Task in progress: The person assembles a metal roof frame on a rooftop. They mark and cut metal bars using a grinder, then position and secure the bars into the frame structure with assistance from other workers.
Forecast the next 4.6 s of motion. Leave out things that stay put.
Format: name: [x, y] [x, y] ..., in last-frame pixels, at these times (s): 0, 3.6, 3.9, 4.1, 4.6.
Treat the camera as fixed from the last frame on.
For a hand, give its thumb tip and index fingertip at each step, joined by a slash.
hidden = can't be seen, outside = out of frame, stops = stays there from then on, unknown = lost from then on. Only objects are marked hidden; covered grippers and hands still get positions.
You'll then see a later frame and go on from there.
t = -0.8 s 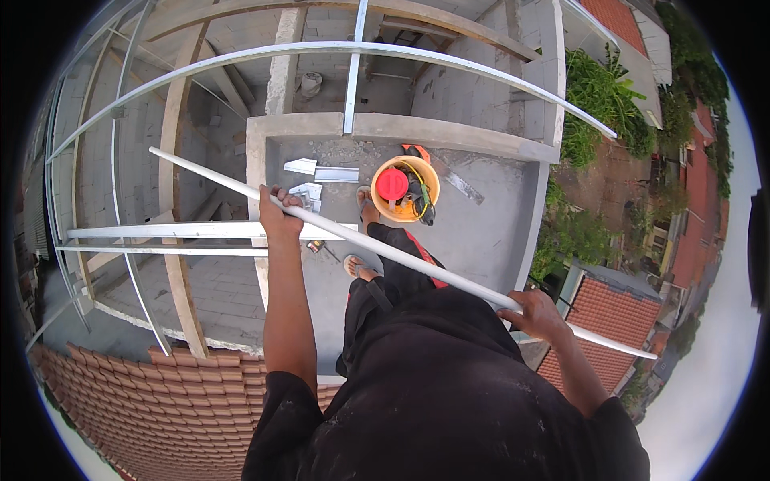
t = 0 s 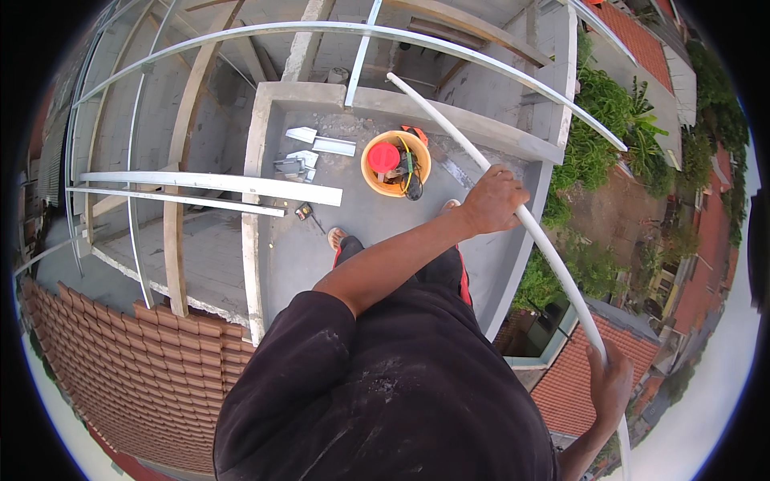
long white PVC pipe: [539, 238] outside outside outside [565, 3]
yellow bucket of tools: [396, 164] [440, 70] [452, 58] [451, 61] [448, 68]
left hand: [524, 217]/[517, 200] [571, 2]/[562, 5] [554, 12]/[547, 14] [547, 17]/[543, 19] [535, 35]/[532, 37]

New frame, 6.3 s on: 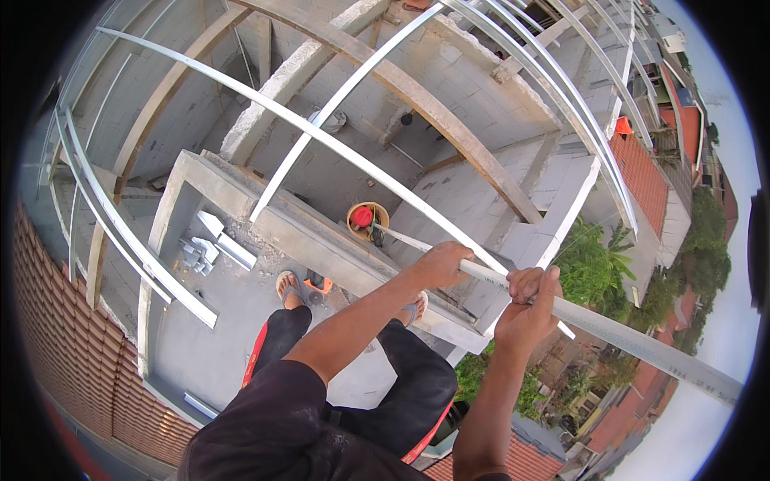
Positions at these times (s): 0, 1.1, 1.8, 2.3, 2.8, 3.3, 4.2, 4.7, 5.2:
long white PVC pipe: [481, 272] [408, 265] [403, 262] [393, 258] [395, 254] [385, 245] [399, 258] [383, 238] [376, 235]
yellow bucket of tools: [367, 220] [361, 216] [365, 204] [373, 206] [358, 218] [345, 224] [351, 224] [352, 225] [362, 218]
left hand: [465, 282]/[475, 258] [426, 296]/[436, 291] [407, 276]/[403, 265] [407, 289]/[407, 295] [368, 249]/[358, 241] [348, 241]/[336, 234] [347, 234]/[334, 230] [345, 242]/[334, 237] [342, 247]/[327, 245]
right hand: [556, 272]/[532, 296] [472, 300]/[451, 296] [432, 329]/[428, 325] [416, 343]/[414, 341] [420, 309]/[419, 312] [411, 273]/[412, 279] [410, 267]/[416, 271] [414, 261]/[414, 258] [392, 257]/[392, 258]

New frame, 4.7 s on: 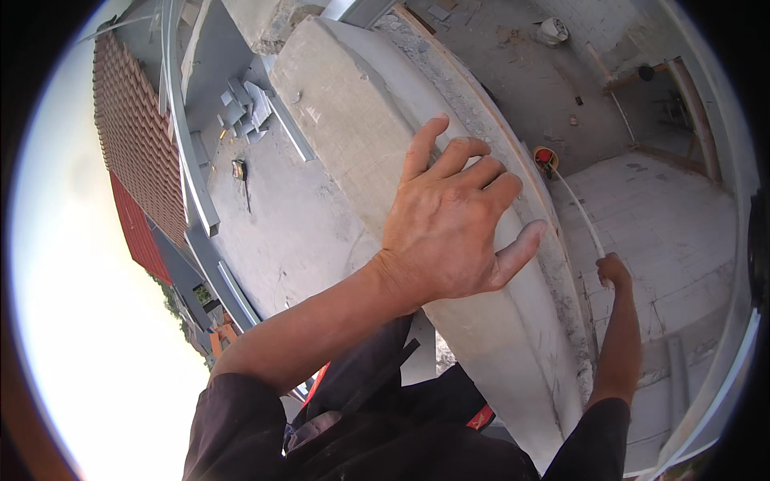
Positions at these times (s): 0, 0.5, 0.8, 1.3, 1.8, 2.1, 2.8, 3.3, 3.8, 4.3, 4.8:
long white PVC pipe: [580, 209] [572, 197] [569, 196] stops
yellow bucket of tools: [545, 159] [564, 156] [566, 157] [567, 156] [558, 154] stops
left hand: [533, 227]/[508, 187] [515, 245]/[472, 201] [498, 238]/[462, 197] [544, 327]/[557, 293] [532, 330]/[545, 298] [524, 301]/[535, 277] [532, 320]/[547, 297] [537, 302]/[555, 278] [534, 303]/[551, 277] [527, 301]/[545, 274] [526, 299]/[543, 273]
right hand: [601, 277]/[604, 273] [576, 246]/[574, 246] [571, 243]/[572, 239] [563, 244]/[564, 240] stops

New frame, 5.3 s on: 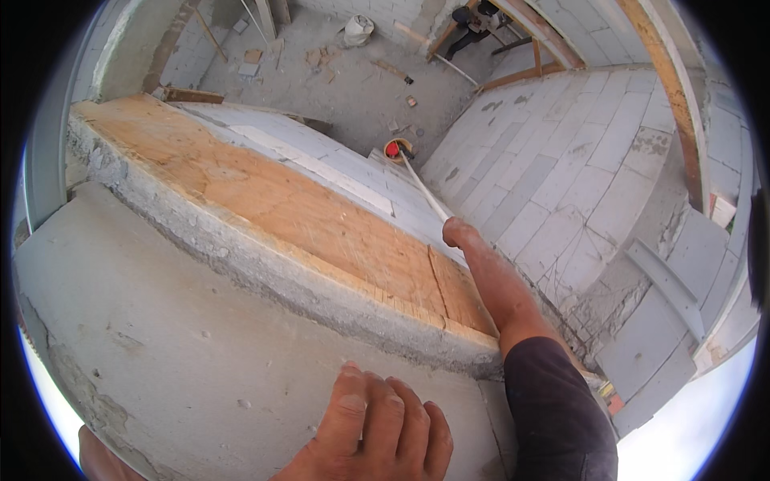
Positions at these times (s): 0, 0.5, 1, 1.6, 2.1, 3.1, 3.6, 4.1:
long white PVC pipe: [425, 189] [423, 188] [425, 188] [423, 187] [425, 188] [428, 179] [461, 210] outside
yellow bucket of tools: [398, 149] [398, 150] [399, 150] [399, 151] [399, 152] [394, 141] [356, 72] hidden
left hand: [406, 471]/[414, 415] [401, 453]/[409, 402] [402, 453]/[411, 403] [396, 435]/[410, 406] [404, 449]/[414, 404] [414, 475]/[421, 412] [432, 430]/[375, 369] [527, 449]/[555, 341]
right hand: [451, 237]/[451, 231] [451, 236]/[450, 231] [452, 236]/[450, 231] [451, 237]/[450, 230] [452, 237]/[451, 231] [454, 228]/[454, 227] [524, 280]/[527, 275] unknown

